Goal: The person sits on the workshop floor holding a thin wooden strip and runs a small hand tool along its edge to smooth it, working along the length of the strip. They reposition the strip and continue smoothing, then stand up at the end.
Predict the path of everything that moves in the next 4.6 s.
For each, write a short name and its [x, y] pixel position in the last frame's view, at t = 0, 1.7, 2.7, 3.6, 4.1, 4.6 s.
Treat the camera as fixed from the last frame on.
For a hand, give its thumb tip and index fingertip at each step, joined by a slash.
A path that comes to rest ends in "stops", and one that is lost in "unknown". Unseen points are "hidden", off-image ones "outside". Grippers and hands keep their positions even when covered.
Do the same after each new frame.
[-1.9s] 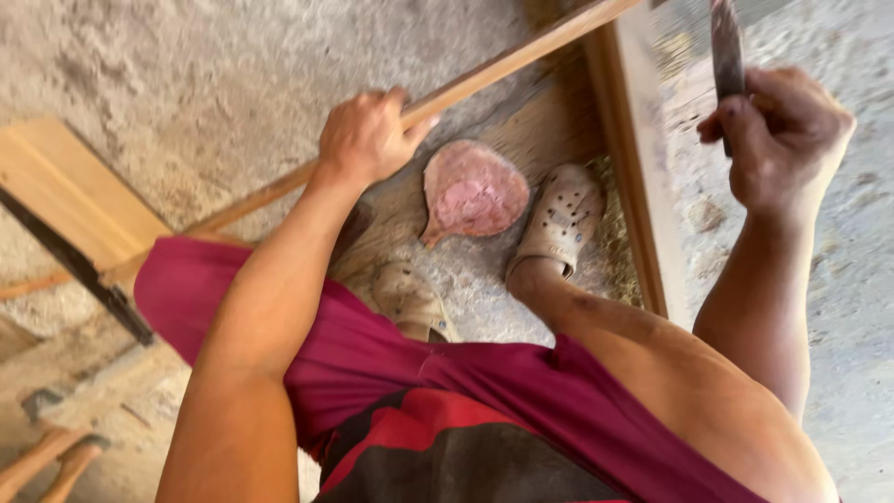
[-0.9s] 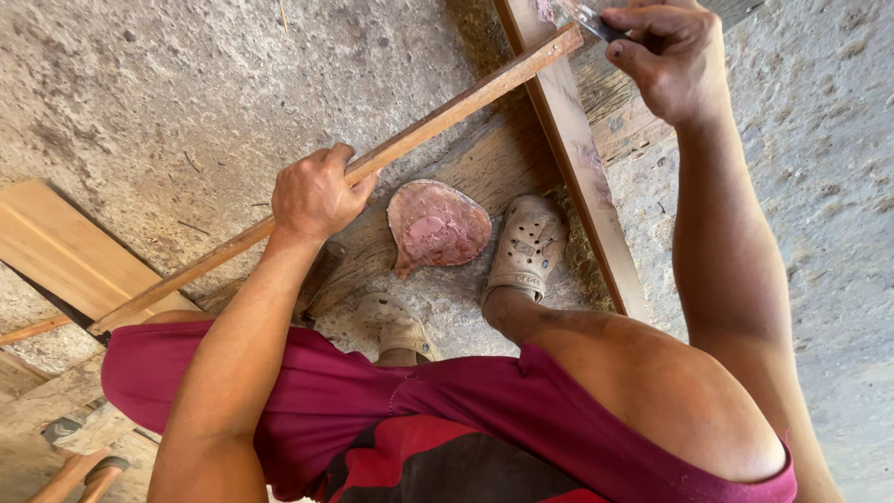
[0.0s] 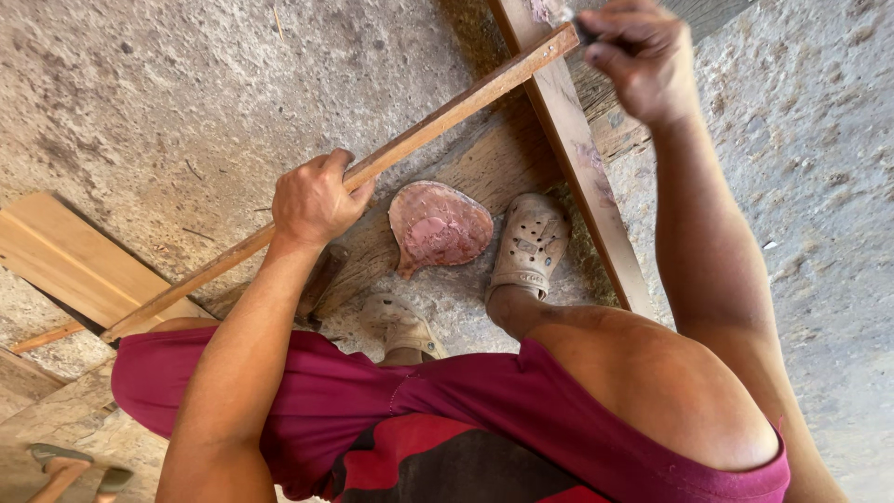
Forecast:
putty knife with dark handle: [580, 29] outside [598, 44] hidden hidden [646, 18]
right hand: [596, 44]/[584, 27] outside/[640, 11] [605, 65]/[599, 45] [695, 9]/[682, 24] unknown

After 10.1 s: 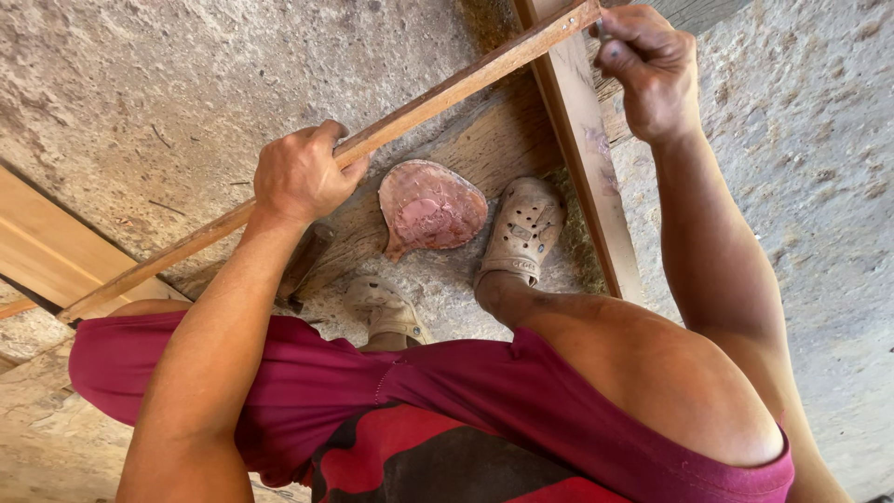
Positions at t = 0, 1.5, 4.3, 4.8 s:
right hand: [601, 42]/[595, 25] [581, 19]/[571, 13] unknown

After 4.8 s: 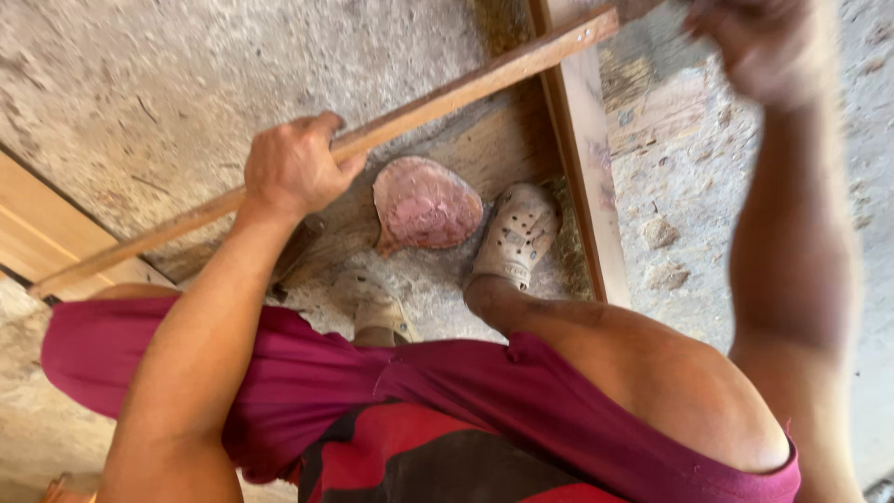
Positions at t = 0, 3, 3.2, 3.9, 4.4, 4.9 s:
putty knife with dark handle: hidden [742, 60] [618, 170] [484, 205] [519, 240] [507, 185]
paddle-shaped palette with pink putty: [426, 205] [426, 205] [426, 205] [426, 205] [426, 205] [436, 159]
left hand: [363, 152]/[338, 130] [372, 134]/[346, 125] [375, 129]/[347, 117] unknown
right hand: [688, 12]/[673, 14] [732, 118]/[719, 100] [652, 187]/[642, 172] [517, 216]/[500, 208] [526, 220]/[511, 216] [528, 198]/[518, 192]

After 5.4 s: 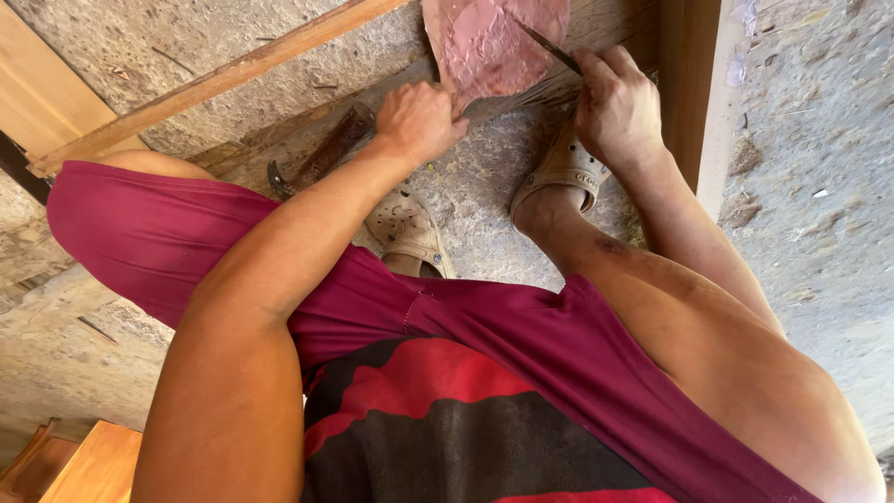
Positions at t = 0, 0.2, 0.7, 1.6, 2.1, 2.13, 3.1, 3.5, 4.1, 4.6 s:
putty knife with dark handle: [550, 47] [541, 40] [541, 47] [536, 71] [553, 89] [553, 86] outside outside hidden hidden
paddle-shaped palette with pink putty: [497, 36] [498, 38] [501, 38] [502, 41] [504, 30] [505, 29] [466, 110] [428, 197] [414, 217] [414, 217]
left hand: [456, 120]/[435, 123] [458, 120]/[438, 116] [458, 112]/[445, 110] [461, 113]/[445, 113] [477, 111]/[461, 106] [477, 111]/[461, 108] [453, 146]/[456, 154] [414, 207]/[419, 210] [282, 286]/[298, 286] [252, 306]/[291, 305]
right hand: [592, 82]/[577, 52] [579, 78]/[566, 42] [582, 93]/[567, 47] [582, 105]/[554, 66] [582, 98]/[544, 76] [582, 102]/[543, 82] outside outside outside unknown

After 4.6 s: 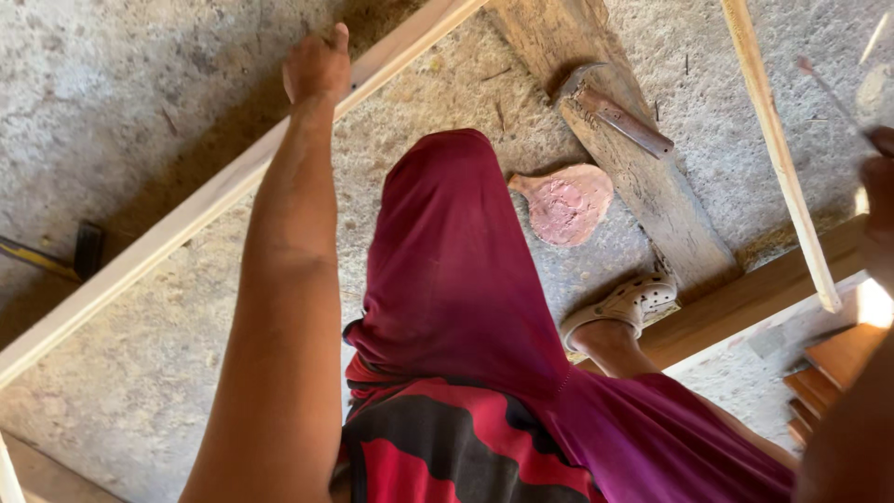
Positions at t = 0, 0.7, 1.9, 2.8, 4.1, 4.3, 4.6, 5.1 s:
putty knife with dark handle: hidden [567, 15] outside [582, 18] [552, 25] [578, 16] [569, 20] hidden
left hand: [350, 10]/[338, 64] [325, 36]/[326, 82] [339, 45]/[340, 85] [344, 41]/[343, 79] stops

